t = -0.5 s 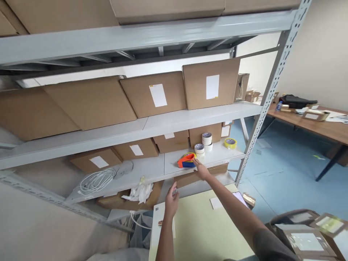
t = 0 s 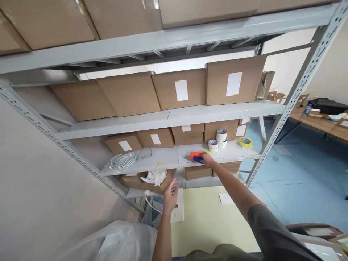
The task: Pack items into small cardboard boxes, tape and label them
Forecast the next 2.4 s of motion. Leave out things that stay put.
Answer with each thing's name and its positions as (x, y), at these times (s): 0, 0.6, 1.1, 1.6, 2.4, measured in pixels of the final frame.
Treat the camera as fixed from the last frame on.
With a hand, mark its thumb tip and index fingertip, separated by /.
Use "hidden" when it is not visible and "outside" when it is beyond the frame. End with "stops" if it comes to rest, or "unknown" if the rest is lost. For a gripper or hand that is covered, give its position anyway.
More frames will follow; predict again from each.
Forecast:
orange and blue tape dispenser: (199, 157) (193, 191) (213, 204) (241, 216) (245, 224)
left hand: (178, 186)/(177, 179) (171, 200)/(173, 194) (188, 207)/(188, 203) (208, 214)/(207, 210) (163, 254)/(159, 243)
right hand: (201, 161)/(199, 157) (199, 203)/(198, 194) (218, 216)/(214, 206) (241, 227)/(239, 222) (195, 224)/(192, 213)

